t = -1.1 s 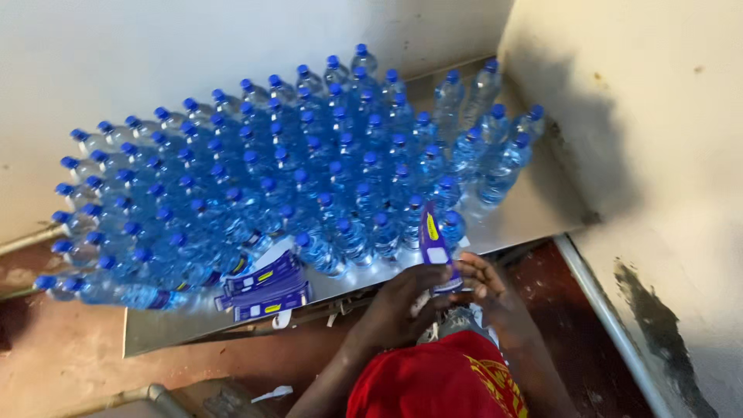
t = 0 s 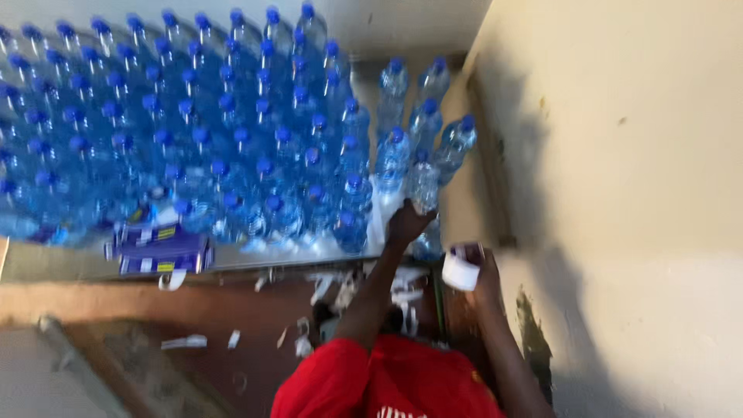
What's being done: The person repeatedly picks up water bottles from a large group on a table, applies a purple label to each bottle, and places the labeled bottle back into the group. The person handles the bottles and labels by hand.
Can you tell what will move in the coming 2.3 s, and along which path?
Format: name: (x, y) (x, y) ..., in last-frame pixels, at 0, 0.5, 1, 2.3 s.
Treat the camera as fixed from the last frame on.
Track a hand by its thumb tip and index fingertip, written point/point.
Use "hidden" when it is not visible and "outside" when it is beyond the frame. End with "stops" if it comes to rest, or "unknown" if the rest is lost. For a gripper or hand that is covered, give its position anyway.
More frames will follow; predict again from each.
purple label: (462, 268) (425, 241) (416, 252) (412, 246)
clear water bottle with blue cap: (424, 200) (412, 212) (405, 216) (408, 218)
left hand: (447, 209)/(413, 205) (432, 242)/(407, 220) (388, 238)/(394, 232) (385, 221)/(391, 229)
right hand: (474, 250)/(468, 254) (440, 236)/(445, 239) (437, 243)/(444, 245) (424, 234)/(433, 245)

